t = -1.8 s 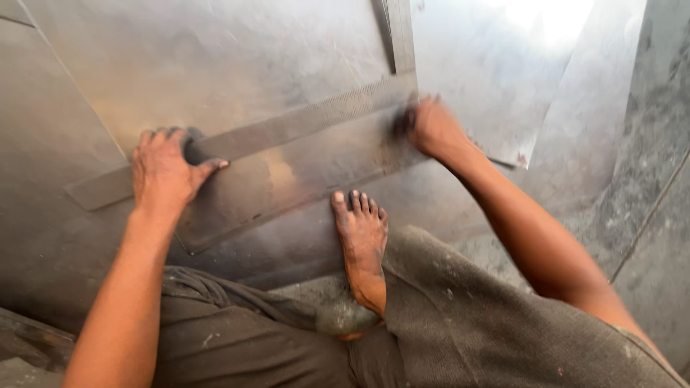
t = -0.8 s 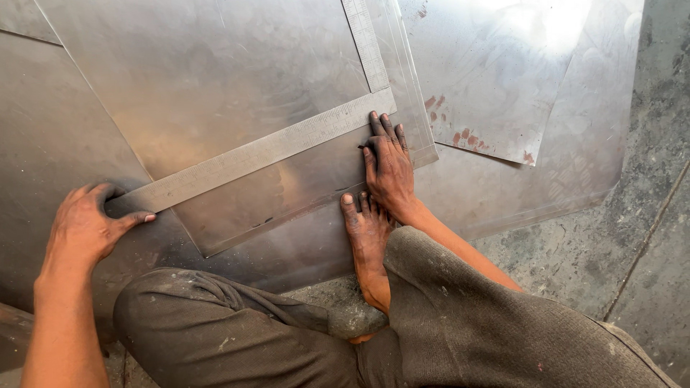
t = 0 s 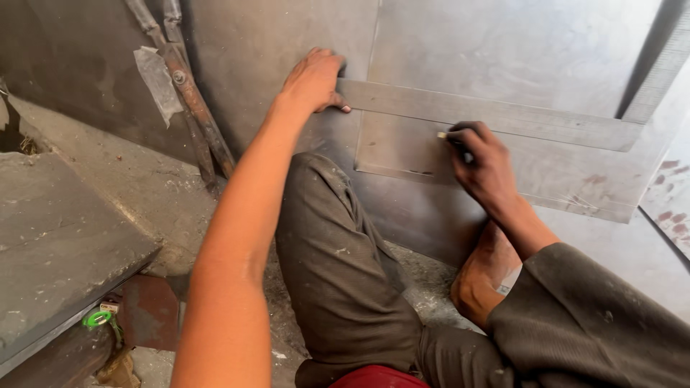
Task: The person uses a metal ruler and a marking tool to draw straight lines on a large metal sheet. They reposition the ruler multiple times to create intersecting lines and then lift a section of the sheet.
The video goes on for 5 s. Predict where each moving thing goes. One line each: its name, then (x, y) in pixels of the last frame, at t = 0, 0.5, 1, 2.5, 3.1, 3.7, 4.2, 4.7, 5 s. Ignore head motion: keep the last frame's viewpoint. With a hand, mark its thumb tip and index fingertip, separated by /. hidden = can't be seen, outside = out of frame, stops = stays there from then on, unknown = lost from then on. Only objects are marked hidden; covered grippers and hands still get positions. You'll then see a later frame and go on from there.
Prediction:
L-shaped steel ruler: (491, 115) (501, 113) (505, 115) stops
small yellow marking tool: (448, 137) (404, 123) (403, 120) (403, 131) (410, 124) (411, 135) (408, 118) (411, 147) (413, 149)
left hand: (347, 109)/(336, 70) (359, 112)/(348, 75) (364, 114)/(352, 78) (361, 116)/(349, 83) (365, 115)/(353, 82) (369, 110)/(356, 77) (370, 112)/(358, 79) (367, 111)/(355, 79) (368, 113)/(353, 83)
right hand: (448, 140)/(447, 131) (402, 129)/(403, 119) (411, 124)/(414, 124) (408, 137)/(406, 132) (405, 128)/(406, 121) (408, 147)/(410, 141) (418, 123)/(419, 121) (411, 154)/(413, 147) (409, 151)/(413, 143)

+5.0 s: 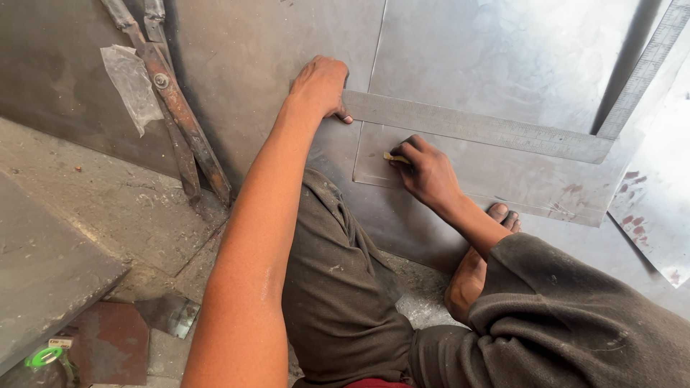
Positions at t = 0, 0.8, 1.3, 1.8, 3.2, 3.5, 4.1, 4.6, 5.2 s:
L-shaped steel ruler: (478, 128) (480, 128) (478, 130) (479, 131) (442, 21) (498, 31) (467, 52) (443, 65) (439, 67)
small yellow marking tool: (396, 158) (380, 131) (369, 182) (374, 132) (550, 265) (668, 176) (683, 141) (678, 113) (637, 93)
large scribed metal sheet: (507, 71) (507, 71) (507, 71) (507, 71) (480, 49) stops
left hand: (348, 123)/(333, 93) (348, 124)/(335, 90) (346, 124)/(335, 90) (346, 126)/(335, 89) (287, 87)/(249, 42) (372, 45)/(345, 3) (362, 17)/outside (343, 24)/(330, 36) (338, 27)/(331, 38)
right hand: (392, 161)/(395, 153) (381, 137)/(384, 131) (380, 195)/(364, 186) (379, 135)/(382, 133) (537, 260)/(549, 260) (671, 176)/(667, 166) (671, 138)/(686, 127) (663, 111)/(681, 99) (628, 96)/(640, 84)

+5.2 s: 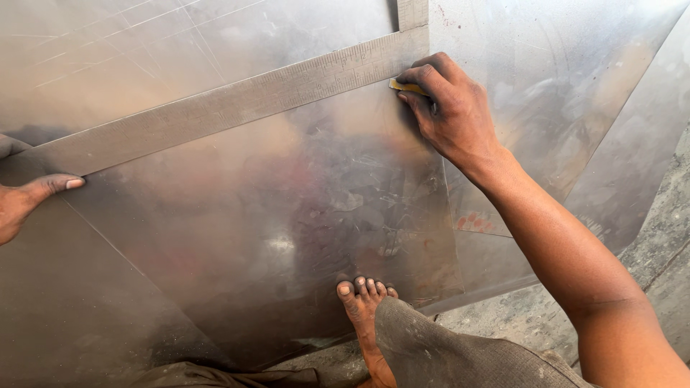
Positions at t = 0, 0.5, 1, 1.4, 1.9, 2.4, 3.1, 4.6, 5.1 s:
L-shaped steel ruler: (243, 102) (242, 101) (242, 103) (244, 102) (250, 97) (191, 130) (212, 136) (217, 120) (216, 120)
small yellow marking tool: (408, 87) (408, 102) (411, 89) (398, 82) (405, 94) (328, 126) (343, 128) (139, 185) (131, 180)
left hand: (88, 171)/(99, 174) (85, 178)/(47, 166) (84, 180)/(41, 166) (83, 182)/(36, 162) (70, 187)/(13, 145) (26, 217)/outside (43, 221)/(1, 203) (71, 201)/(23, 167) (80, 198)/(32, 163)
right hand: (402, 93)/(403, 77) (402, 114)/(407, 115) (400, 92)/(399, 82) (404, 89)/(404, 85) (402, 99)/(405, 93) (336, 130)/(338, 122) (346, 132)/(349, 128) (149, 192)/(135, 181) (141, 187)/(134, 182)

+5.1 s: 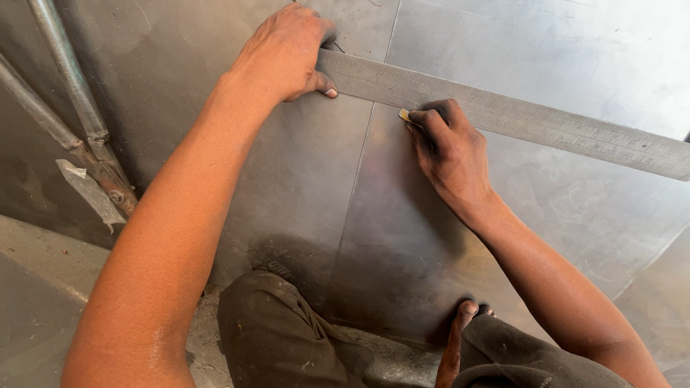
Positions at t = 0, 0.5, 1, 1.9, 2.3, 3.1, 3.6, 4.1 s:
L-shaped steel ruler: (501, 114) (505, 114) (504, 115) (502, 115) (513, 102) (497, 126) (581, 149) (600, 169)
small yellow marking tool: (410, 117) (387, 213) (410, 135) (391, 217) (498, 249) (543, 331) (561, 306) hidden
large scribed metal sheet: (523, 113) (523, 113) (523, 113) (523, 113) (523, 113) (533, 193) (602, 186) (602, 186)
left hand: (332, 98)/(322, 47) (333, 99)/(323, 47) (333, 100)/(323, 49) (333, 93)/(321, 44) (330, 78)/(320, 24) (386, 247)/(351, 201) (525, 265)/(494, 229) (657, 106)/(670, 35)
right hand: (410, 127)/(413, 120) (394, 217)/(377, 208) (413, 146)/(410, 128) (371, 197)/(386, 190) (503, 254)/(493, 239) (516, 332)/(547, 322) (539, 310)/(563, 296) (500, 287)/(535, 290)

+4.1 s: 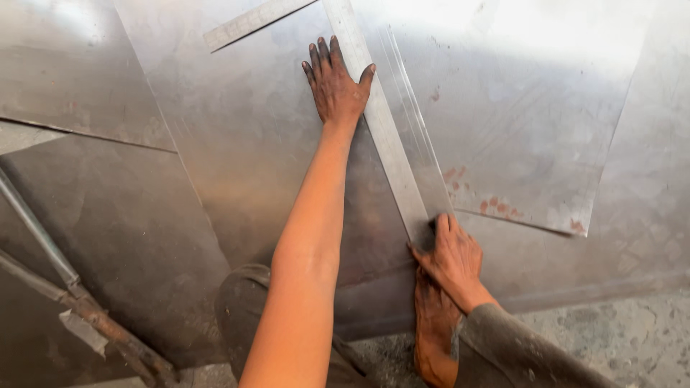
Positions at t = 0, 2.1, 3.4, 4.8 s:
L-shaped steel ruler: (379, 119) (390, 150) (391, 148) (389, 133)
left hand: (376, 67)/(334, 38) (388, 86)/(358, 70) (383, 86)/(358, 69) (382, 82)/(357, 49)
right hand: (411, 246)/(438, 230) (419, 264)/(446, 247) (419, 262)/(442, 247) outside

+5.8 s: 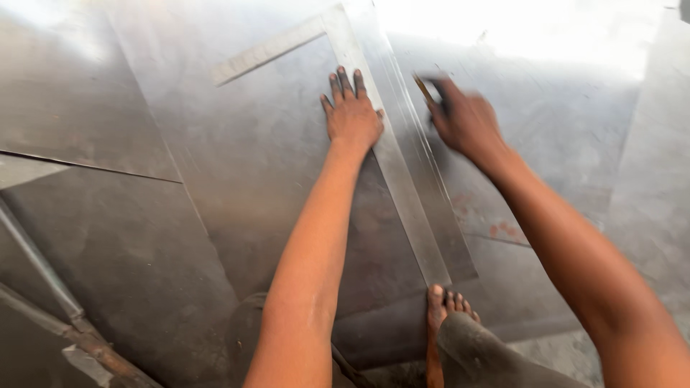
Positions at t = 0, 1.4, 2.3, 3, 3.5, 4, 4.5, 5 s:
L-shaped steel ruler: (387, 151) (338, 156) (262, 179) (271, 199) (291, 220) (300, 221) (297, 227) (289, 215)
small yellow marking tool: (425, 91) (512, 266) (453, 195) hidden hidden (394, 266) hidden hidden
left hand: (380, 112)/(353, 72) (349, 153)/(308, 127) (333, 255)/(313, 259) (272, 173)/(225, 158) (270, 175)/(238, 160) (272, 173)/(247, 167) (272, 174)/(248, 167) (272, 173)/(237, 154)
right hand: (430, 106)/(426, 81) (506, 271)/(501, 253) (443, 201)/(447, 184) (342, 303)/(362, 275) (345, 310)/(361, 282) (371, 271)/(380, 263) (347, 308)/(364, 282) (345, 304)/(363, 279)

